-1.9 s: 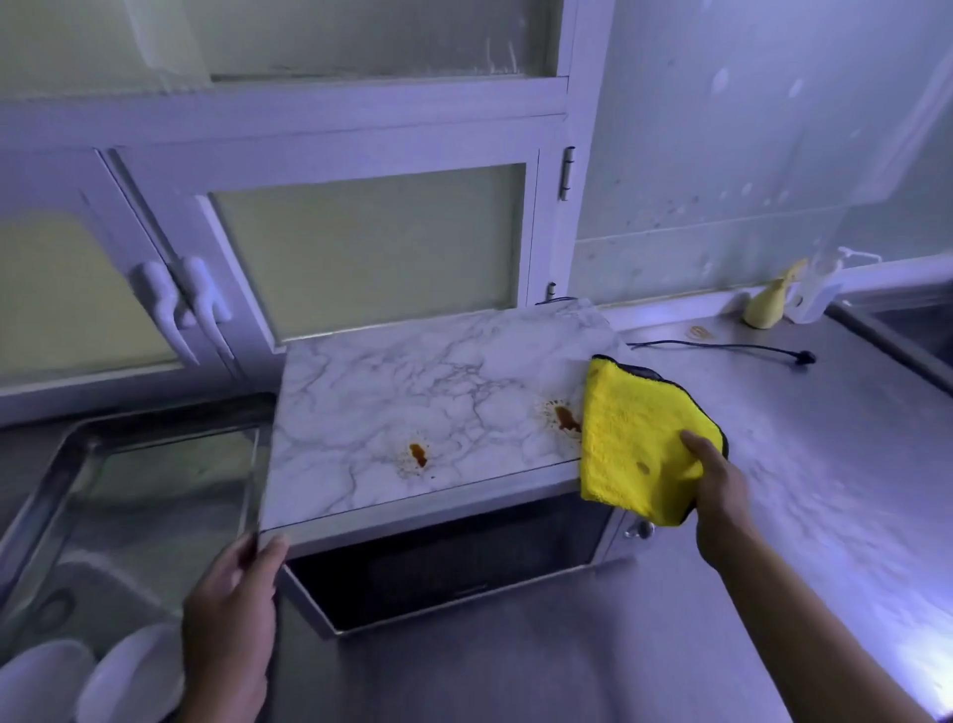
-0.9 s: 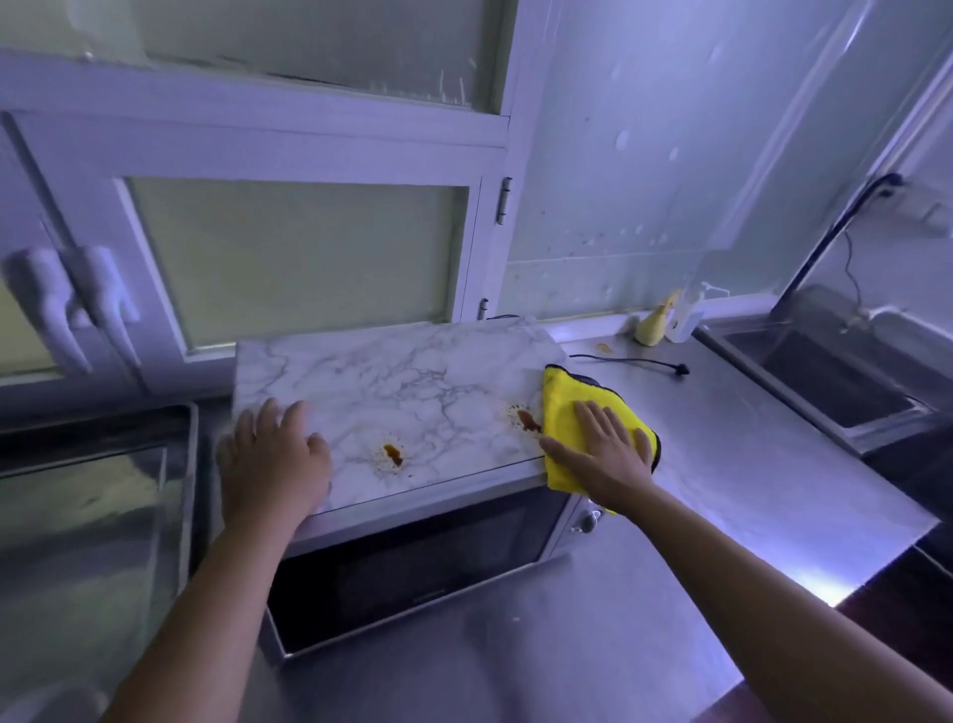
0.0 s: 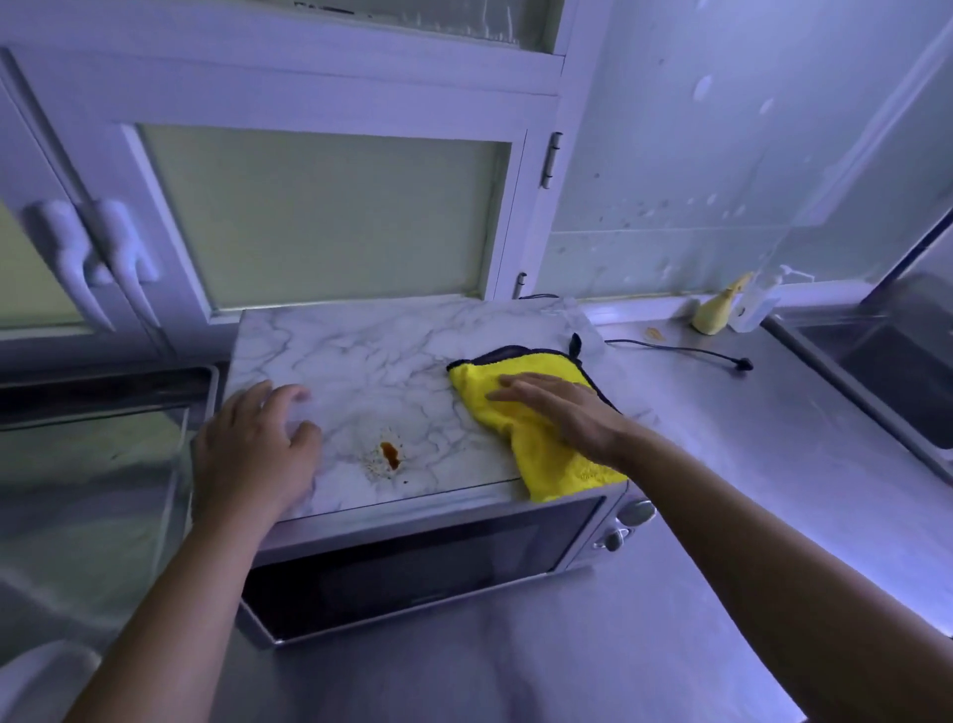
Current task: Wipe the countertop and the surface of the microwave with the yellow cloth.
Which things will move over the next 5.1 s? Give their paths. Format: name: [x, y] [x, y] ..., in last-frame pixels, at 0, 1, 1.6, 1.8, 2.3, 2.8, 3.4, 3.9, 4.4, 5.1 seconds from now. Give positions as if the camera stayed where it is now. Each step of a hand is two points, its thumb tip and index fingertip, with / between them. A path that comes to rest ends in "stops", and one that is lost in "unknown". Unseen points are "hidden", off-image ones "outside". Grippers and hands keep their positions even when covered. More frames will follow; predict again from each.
yellow cloth with black trim: [539, 417] [561, 356] [542, 341] [573, 392] [603, 483] [536, 644] [667, 425] [509, 356] [400, 369] [390, 404]
left hand: [299, 426]/[302, 396] [303, 424]/[301, 388] [301, 426]/[304, 392] [304, 426]/[305, 392] [304, 424]/[304, 391] [302, 426]/[300, 389] [306, 428]/[304, 398] [312, 424]/[301, 387] [298, 424]/[294, 395] [240, 416]/[242, 387]
right hand: [515, 385]/[485, 391] [498, 347]/[512, 312] [487, 343]/[488, 303] [504, 419]/[500, 349] [567, 526]/[542, 427] [589, 563]/[500, 531] [625, 410]/[621, 330] [461, 345]/[455, 313] [371, 379]/[324, 358] [305, 402]/[319, 351]

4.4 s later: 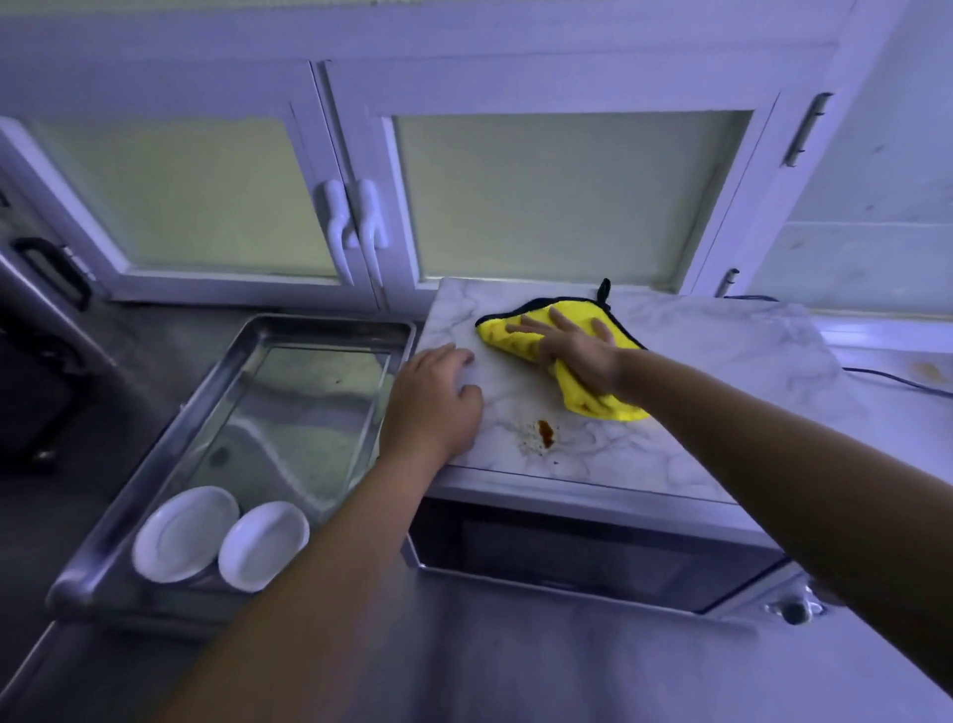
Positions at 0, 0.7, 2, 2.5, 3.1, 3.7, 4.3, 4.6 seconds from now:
yellow cloth with black trim: [569, 352] [552, 385] [610, 461] [590, 342] [461, 364] [482, 399] [545, 322] [597, 448]
left hand: [467, 384]/[469, 358] [424, 366]/[430, 342] [397, 360]/[406, 340] [393, 408]/[407, 389] [351, 405]/[360, 387] [388, 413]/[396, 394] [386, 417]/[394, 395] [416, 400]/[419, 361]
right hand: [539, 356]/[499, 329] [477, 366]/[497, 322] [549, 465]/[546, 398] [523, 327]/[553, 294] [387, 348]/[401, 320] [414, 391]/[421, 343] [478, 318]/[500, 283] [516, 450]/[535, 383]

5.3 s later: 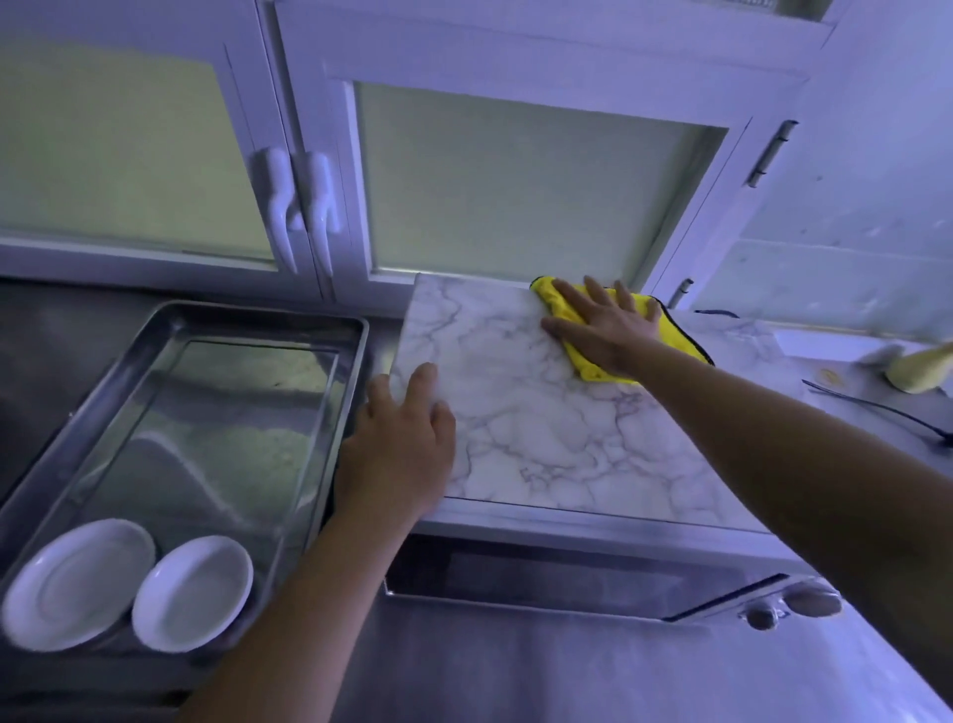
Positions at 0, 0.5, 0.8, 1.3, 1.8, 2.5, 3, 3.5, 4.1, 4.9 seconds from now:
yellow cloth with black trim: [618, 331] [740, 501] [726, 415] [740, 352] [839, 500] [437, 508] outside outside outside outside
left hand: [436, 399]/[429, 362] [440, 396]/[435, 367] [436, 395]/[435, 368] [439, 392]/[433, 366] [422, 394]/[421, 364] [310, 404]/[330, 406] [40, 674]/[210, 595] outside/[491, 716] outside [659, 714]/[656, 694]
right hand: [546, 321]/[558, 283] [665, 522]/[651, 441] [644, 417]/[648, 360] [671, 342]/[680, 307] [757, 474]/[778, 423] [365, 493]/[384, 425] [373, 614]/[310, 651] outside outside outside

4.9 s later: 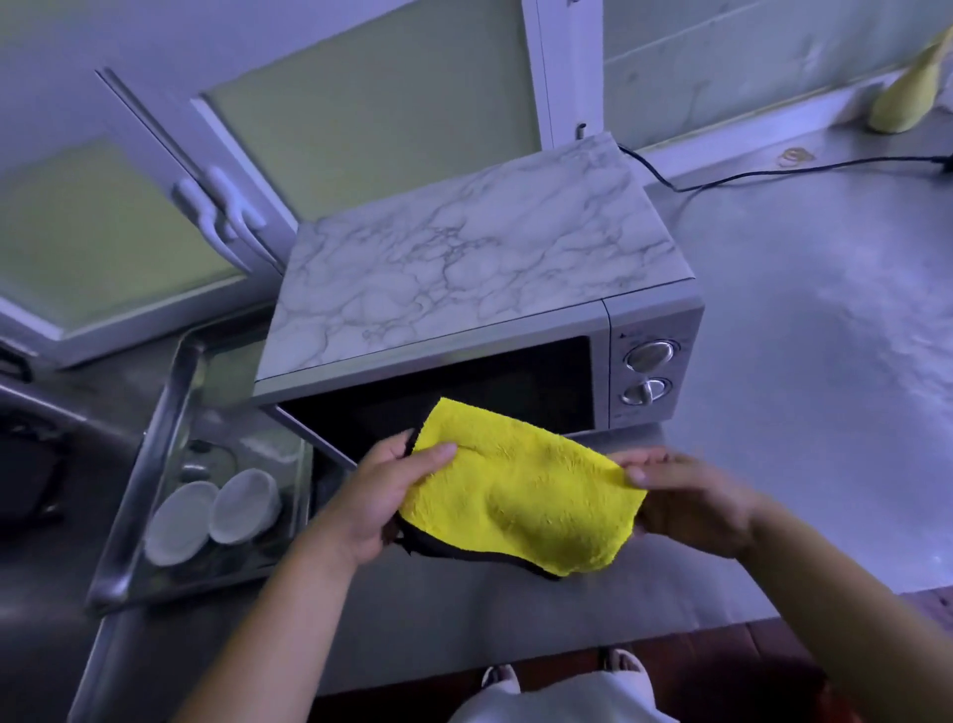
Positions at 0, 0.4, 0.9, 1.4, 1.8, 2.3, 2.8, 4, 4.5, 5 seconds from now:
yellow cloth with black trim: [518, 492] [497, 514] [493, 535] [576, 387] [616, 335] [493, 383] [368, 469] [681, 284] [681, 297] [576, 350]
left hand: [462, 454]/[470, 446] [436, 519]/[449, 465] [292, 429]/[300, 404] [292, 338]/[309, 324] [317, 350]/[322, 332] [342, 347]/[351, 336] [346, 344]/[353, 345] [384, 310]/[361, 288] [390, 313]/[362, 287] [387, 307]/[374, 275]
right hand: [624, 466]/[578, 474] [544, 494]/[521, 490] [497, 504]/[477, 506] [545, 334]/[601, 330] [584, 275]/[668, 282] [438, 330]/[531, 344] [297, 454]/[368, 419] [577, 298]/[662, 246] [626, 270]/[707, 275] [538, 318]/[602, 321]

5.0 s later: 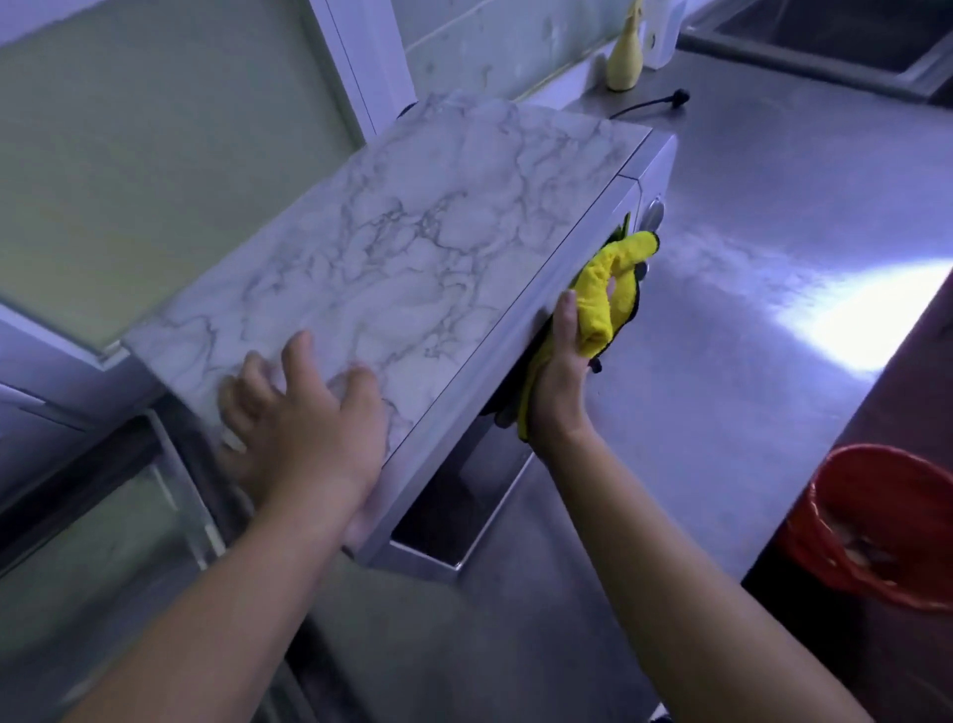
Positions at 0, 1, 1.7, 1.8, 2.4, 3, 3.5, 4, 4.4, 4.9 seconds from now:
yellow cloth with black trim: [596, 313] [670, 493] [592, 350] [573, 384] [447, 598] [694, 383] [602, 360] [492, 505] [401, 680] outside
left hand: [349, 362]/[298, 330] [353, 366]/[314, 339] [347, 369]/[315, 334] [346, 368]/[315, 333] [340, 356]/[310, 327] [337, 358]/[306, 326] [335, 356]/[308, 323] stops
right hand: [547, 293]/[596, 276] [686, 442]/[658, 440] [558, 327]/[562, 325] [540, 360]/[535, 361] [441, 618]/[388, 627] [695, 341]/[664, 338] [584, 323]/[570, 331] [468, 476]/[473, 470] [435, 619]/[392, 631] outside

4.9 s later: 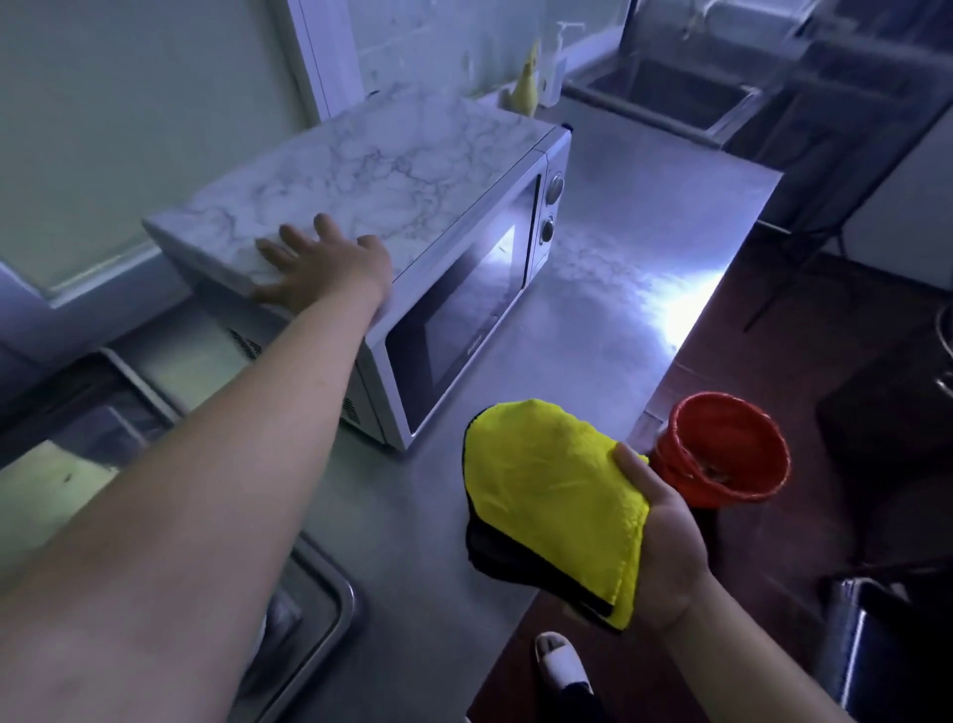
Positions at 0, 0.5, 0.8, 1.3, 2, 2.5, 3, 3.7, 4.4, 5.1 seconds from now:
yellow cloth with black trim: [554, 507] [590, 242] [487, 259] [398, 386] [531, 427] [638, 362] [661, 206] [547, 144] [546, 151] [533, 244]
left hand: [352, 238]/[315, 227] [356, 237]/[320, 226] [354, 244]/[324, 223] [348, 239]/[321, 217] [351, 235]/[318, 219] [351, 238]/[317, 223] [416, 188]/[379, 182] [431, 175]/[401, 165] stops
right hand: [600, 453]/[541, 455] [541, 248]/[560, 207] [435, 257]/[474, 241] [359, 457]/[356, 380] [532, 381]/[505, 409] [640, 305]/[616, 329] [654, 141]/[638, 180] [546, 200]/[518, 144] [518, 155]/[511, 121] [512, 252]/[503, 243]

